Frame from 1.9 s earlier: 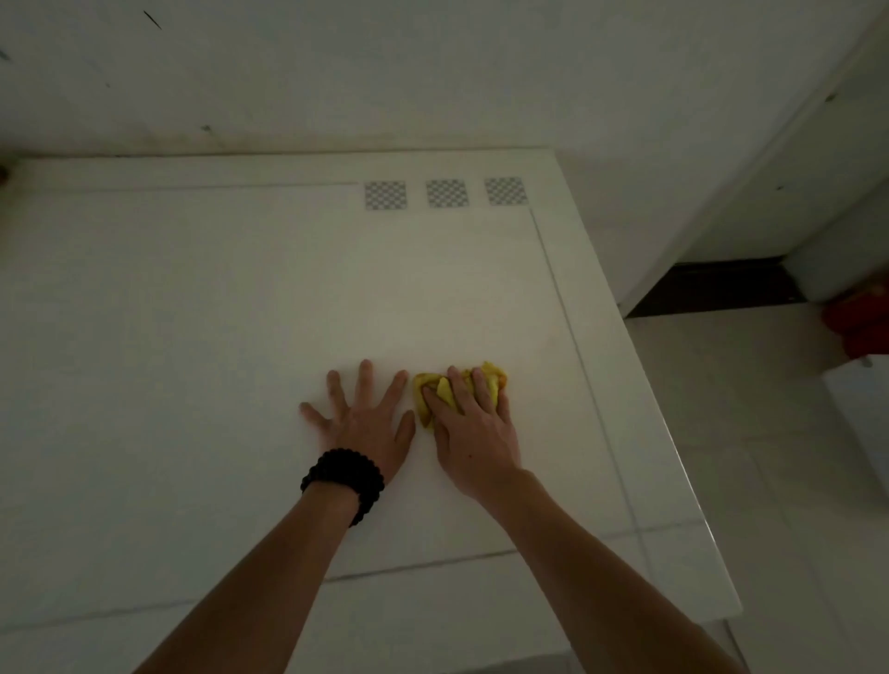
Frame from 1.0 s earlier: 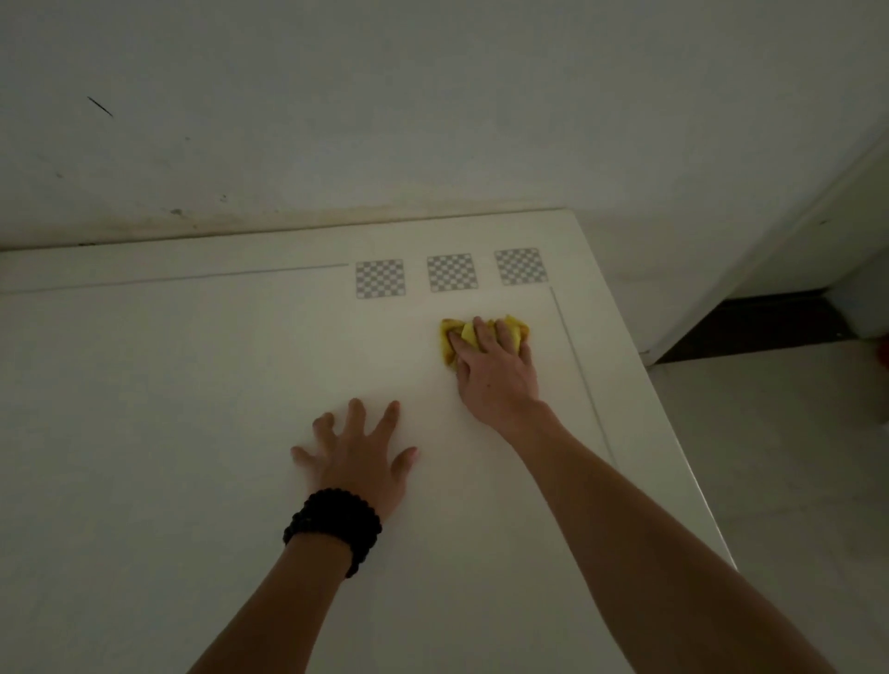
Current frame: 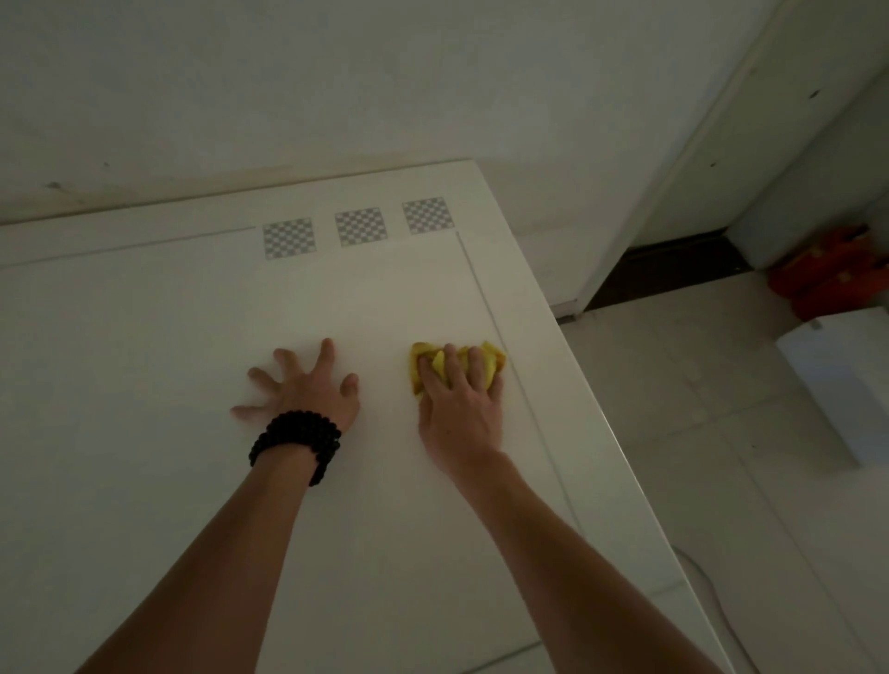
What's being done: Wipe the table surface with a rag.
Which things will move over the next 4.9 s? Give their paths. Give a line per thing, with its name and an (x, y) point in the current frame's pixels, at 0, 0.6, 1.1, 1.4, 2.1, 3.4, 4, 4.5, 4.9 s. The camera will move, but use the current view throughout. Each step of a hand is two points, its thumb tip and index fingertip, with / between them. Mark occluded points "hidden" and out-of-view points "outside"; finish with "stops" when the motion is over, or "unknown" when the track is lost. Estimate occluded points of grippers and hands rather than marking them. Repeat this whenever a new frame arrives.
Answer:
yellow rag: (457, 366) (498, 428) (571, 504) (546, 544) outside outside hidden hidden outside
left hand: (351, 373)/(327, 342) (447, 442)/(429, 395) (447, 442)/(434, 395) (441, 450)/(431, 404) (444, 626)/(460, 564) unknown
right hand: (426, 402)/(425, 368) (469, 466)/(466, 425) (518, 539)/(530, 491) (532, 598)/(512, 543) outside/(524, 666) unknown

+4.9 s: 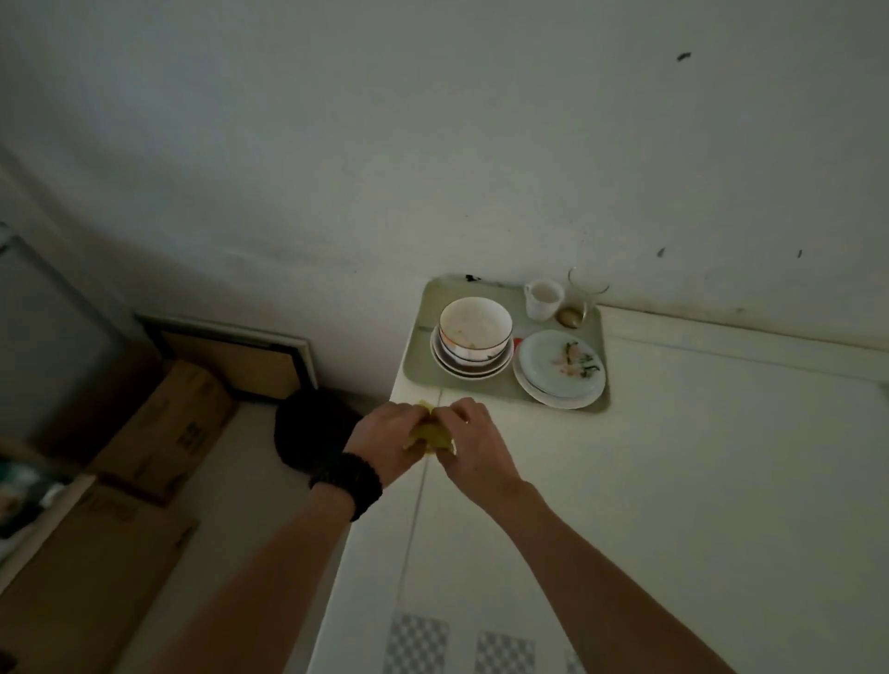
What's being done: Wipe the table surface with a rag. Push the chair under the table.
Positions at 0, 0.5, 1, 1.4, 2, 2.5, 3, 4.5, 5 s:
yellow rag: (431, 432) (416, 400) stops
left hand: (422, 444)/(424, 423) (406, 436)/(408, 414) (387, 434)/(398, 402) (498, 573)/(518, 574) unknown
right hand: (440, 451)/(432, 422) (419, 432)/(418, 402) (444, 472)/(443, 440) (585, 617)/(599, 563) unknown

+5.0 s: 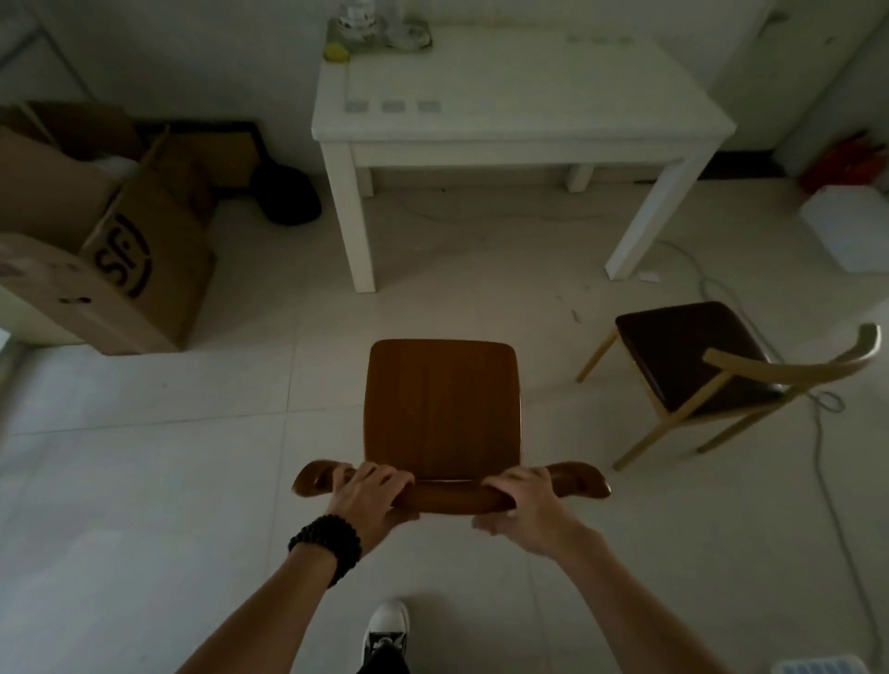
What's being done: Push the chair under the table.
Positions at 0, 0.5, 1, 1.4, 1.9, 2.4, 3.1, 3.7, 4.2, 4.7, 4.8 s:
brown wooden chair with slatted back: (443, 424) (444, 365) (439, 285) (436, 233) (423, 224) (423, 225) (417, 218) stops
light wood chair with dark padded seat: (702, 361) (702, 361) (702, 361) (702, 361) (702, 361) (702, 361) (702, 361) (702, 361) (702, 361) (682, 363) (680, 363)
left hand: (420, 511)/(411, 487) (417, 396)/(415, 382) (424, 263)/(422, 257) (421, 186)/(421, 184) (402, 150)/(402, 145) (411, 154)/(408, 147) (655, 44)/(656, 36) (873, 209)/(855, 198) (872, 367)/(838, 330) (840, 376)/(813, 373) (831, 374)/(807, 371)
right hand: (472, 520)/(484, 483) (462, 391)/(474, 384) (462, 266)/(471, 261) (456, 184)/(464, 184) (435, 131)/(442, 143) (441, 136)/(447, 145) (698, 52)/(688, 46) outside outside (865, 372)/(837, 361) (856, 372)/(830, 364)

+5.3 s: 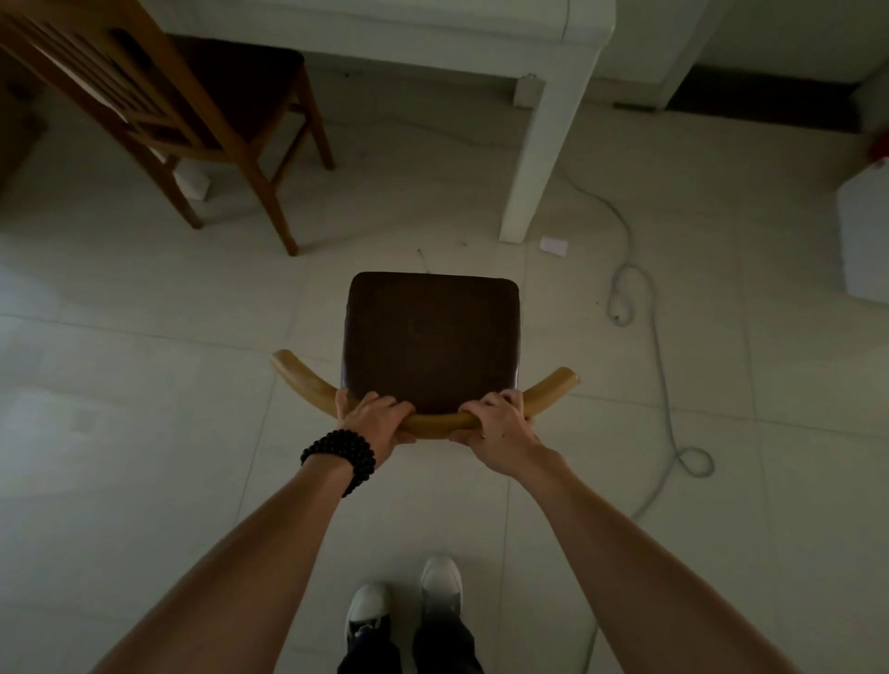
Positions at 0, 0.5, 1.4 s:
light wood chair with dark padded seat: (432, 349) (424, 278) (426, 170)
left hand: (414, 429)/(414, 414) (396, 295)/(396, 288) (398, 108)/(401, 111)
right hand: (450, 429)/(457, 416) (426, 294)/(436, 288) (430, 106)/(437, 108)

